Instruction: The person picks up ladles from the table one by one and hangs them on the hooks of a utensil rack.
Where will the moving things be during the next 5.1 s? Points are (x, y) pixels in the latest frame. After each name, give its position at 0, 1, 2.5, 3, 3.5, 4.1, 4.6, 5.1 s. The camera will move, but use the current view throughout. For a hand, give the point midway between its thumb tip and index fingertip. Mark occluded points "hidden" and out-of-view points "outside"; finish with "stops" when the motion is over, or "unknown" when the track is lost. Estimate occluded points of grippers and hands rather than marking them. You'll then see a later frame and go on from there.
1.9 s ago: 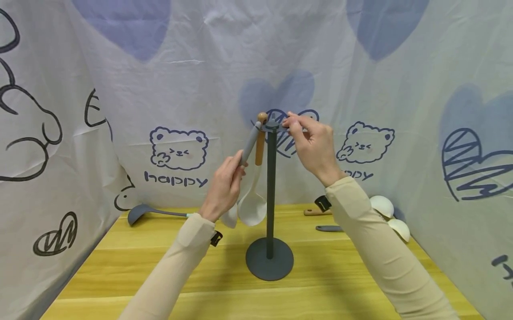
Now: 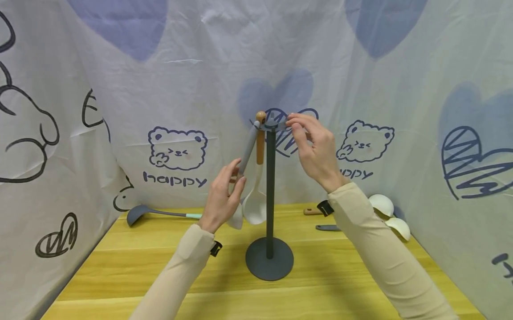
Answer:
left hand: (243, 169) (240, 169) (220, 185) (213, 198) (203, 211) (195, 213) (190, 216) (189, 218)
right hand: (287, 127) (294, 126) (295, 181) (294, 187) (295, 193) (295, 195) (293, 197) (291, 197)

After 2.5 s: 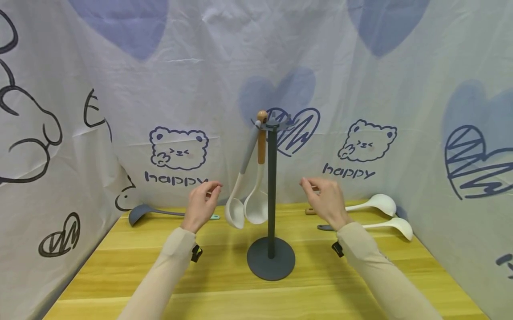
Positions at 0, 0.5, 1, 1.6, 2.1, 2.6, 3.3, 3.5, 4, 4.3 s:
black ladle with mint handle: (172, 213) (172, 213) (172, 213) (173, 213) (172, 216) (169, 221) (182, 205) (187, 201) (204, 183) (212, 174)
left hand: (222, 185) (215, 198) (205, 211) (197, 213) (191, 216) (191, 218) (200, 200) (205, 194) (216, 179) (221, 168)
right hand: (297, 181) (296, 187) (297, 192) (296, 195) (295, 196) (292, 197) (292, 194) (290, 193) (287, 184) (284, 174)

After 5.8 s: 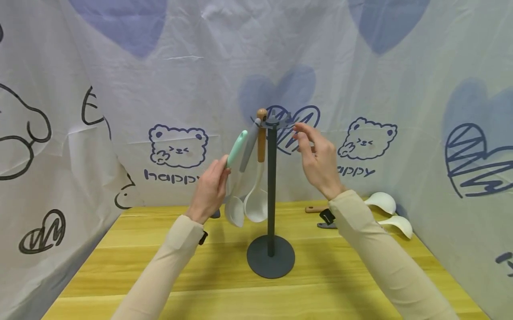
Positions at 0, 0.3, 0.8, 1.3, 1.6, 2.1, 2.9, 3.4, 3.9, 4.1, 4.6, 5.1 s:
black ladle with mint handle: (226, 170) (227, 168) (229, 165) (228, 165) (230, 163) (234, 164) (242, 173) (246, 176) (247, 177) stops
left hand: (231, 165) (233, 163) (233, 161) (233, 161) (234, 160) (237, 160) (248, 169) (251, 171) (251, 171) (250, 172) (243, 175) (239, 184)
right hand: (293, 131) (295, 127) (290, 121) (286, 123) (286, 123) (286, 124) (286, 125) (286, 126) (286, 125) (286, 125) (290, 121) (294, 135)

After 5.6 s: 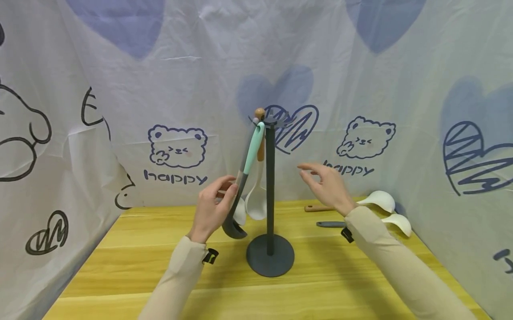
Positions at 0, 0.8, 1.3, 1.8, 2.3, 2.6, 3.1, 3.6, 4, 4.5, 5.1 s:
white ladle with dark gray handle: (386, 220) (386, 220) (386, 220) (386, 220) (386, 220) (386, 220) (353, 224) (355, 225) (354, 221) (345, 212) (332, 204)
left hand: (236, 182) (235, 173) (236, 166) (237, 160) (236, 158) (237, 158) (238, 157) (240, 155) (240, 152) (240, 146) (244, 135)
right hand: (294, 169) (302, 194) (308, 201) (321, 207) (338, 218) (345, 221) (353, 223) (355, 223) (354, 222) (344, 210) (334, 200)

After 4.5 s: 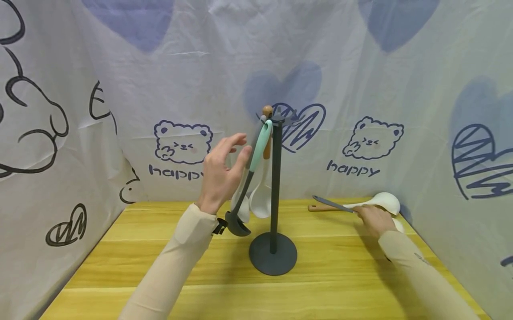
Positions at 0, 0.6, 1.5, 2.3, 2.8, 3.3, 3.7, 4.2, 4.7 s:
white ladle with dark gray handle: (358, 212) (346, 204) (326, 189) (321, 174) (318, 166) (315, 161) (314, 161) (321, 152) (321, 150)
left hand: (247, 143) (252, 133) (259, 122) (273, 113) stops
right hand: (349, 210) (338, 200) (319, 185) (314, 172) (311, 165) (309, 159) (308, 158) (314, 151) (314, 150)

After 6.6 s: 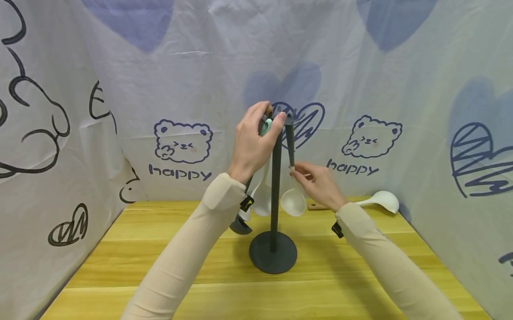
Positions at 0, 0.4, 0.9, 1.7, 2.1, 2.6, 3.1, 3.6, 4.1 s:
left hand: (275, 111) (275, 111) (273, 112) (264, 115) (263, 119) (260, 125) stops
right hand: (288, 170) (286, 171) (285, 171) (294, 176) (304, 185) (319, 196) (328, 200) (332, 207) (335, 214)

